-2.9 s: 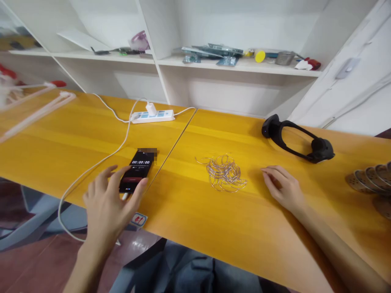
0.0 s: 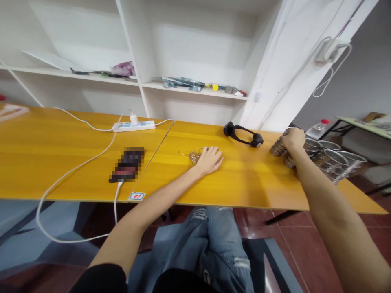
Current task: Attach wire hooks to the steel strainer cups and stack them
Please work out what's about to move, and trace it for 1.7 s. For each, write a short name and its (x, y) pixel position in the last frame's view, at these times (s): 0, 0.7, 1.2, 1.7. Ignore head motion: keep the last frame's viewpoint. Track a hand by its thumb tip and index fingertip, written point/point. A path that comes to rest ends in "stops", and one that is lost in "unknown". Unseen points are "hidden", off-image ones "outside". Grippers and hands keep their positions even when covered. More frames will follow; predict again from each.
small steel strainer cup: (288, 133) (216, 145) (223, 152) (221, 152)
left hand: (223, 158)/(221, 156) (211, 152)/(211, 153) (212, 156)/(212, 159) (211, 155)/(211, 156)
right hand: (278, 124)/(277, 130) (217, 150)/(215, 151) (220, 152)/(222, 153) (218, 156)/(219, 145)

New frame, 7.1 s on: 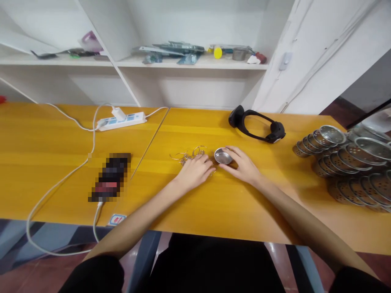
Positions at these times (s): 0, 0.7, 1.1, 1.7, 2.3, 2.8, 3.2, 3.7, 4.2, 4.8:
small steel strainer cup: (223, 156) (224, 158) (223, 158) (223, 158) (224, 159) (224, 158) (224, 158) (220, 173) stops
curved wire hook: hidden hidden hidden hidden hidden hidden hidden (215, 159) (225, 169) (231, 157)
left hand: (213, 167)/(209, 167) (206, 165)/(205, 166) (204, 166)/(206, 165) (213, 182)/(209, 177) (203, 173)/(202, 175) (202, 171)/(202, 176) (202, 166)/(203, 170) (211, 158)/(212, 159) (222, 170)/(223, 169) (228, 189)/(225, 158)
right hand: (221, 165)/(220, 150) (221, 166)/(221, 153) (222, 167)/(221, 154) (221, 167)/(221, 153) (221, 167)/(221, 153) (221, 167)/(220, 153) (222, 167)/(222, 151) (220, 185)/(218, 156) (225, 171)/(221, 173) (237, 161)/(236, 160)

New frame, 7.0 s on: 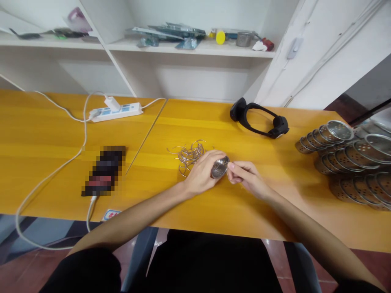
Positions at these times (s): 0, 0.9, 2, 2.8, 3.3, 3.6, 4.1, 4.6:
small steel strainer cup: (219, 168) (220, 168) (226, 169) (220, 175) (220, 175) (219, 175) (220, 176) (225, 170)
curved wire hook: (227, 165) (228, 166) (231, 166) (228, 173) (228, 173) (227, 173) (228, 174) (228, 167)
left hand: (223, 171)/(227, 156) (225, 175)/(231, 155) (221, 165)/(230, 158) (214, 171)/(227, 168) (214, 171)/(228, 169) (212, 169)/(226, 168) (212, 172)/(226, 169) (232, 185)/(231, 158)
right hand: (229, 164)/(233, 181) (230, 164)/(233, 180) (231, 165)/(238, 185) (225, 177)/(234, 194) (225, 178)/(233, 195) (224, 179)/(233, 196) (224, 180)/(234, 197) (229, 165)/(227, 171)

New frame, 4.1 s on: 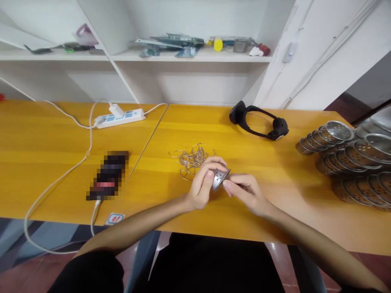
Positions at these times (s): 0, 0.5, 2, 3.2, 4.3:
small steel strainer cup: (219, 178) (225, 173) (180, 114) stops
left hand: (212, 175)/(225, 171) (233, 187)/(230, 161) (185, 120)/(177, 106) (184, 119)/(185, 110) (179, 118)/(182, 114)
right hand: (223, 182)/(234, 199) (229, 167)/(227, 173) (235, 161)/(230, 157) (236, 160)/(231, 157) (323, 132)/(329, 132)

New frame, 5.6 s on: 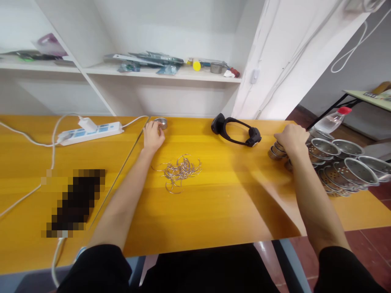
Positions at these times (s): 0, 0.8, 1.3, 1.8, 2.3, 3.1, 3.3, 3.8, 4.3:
small steel strainer cup: (290, 137) (222, 162) (212, 169) stops
curved wire hook: hidden hidden hidden (197, 168) (199, 163) (210, 177) (209, 175) (211, 176) (220, 161)
left hand: (160, 130)/(163, 126) (185, 143)/(187, 143) (197, 170)/(197, 168) (195, 167)/(195, 168) (193, 163)/(195, 165) (208, 180)/(210, 179) (205, 176)/(208, 176) (208, 177)/(208, 175) (213, 181)/(213, 157)
right hand: (278, 134)/(286, 133) (218, 169)/(217, 172) (209, 178)/(205, 173) (210, 177)/(203, 172) (213, 177)/(206, 172) (210, 180)/(207, 181) (214, 177)/(211, 179) (213, 180)/(209, 182) (223, 163)/(222, 165)

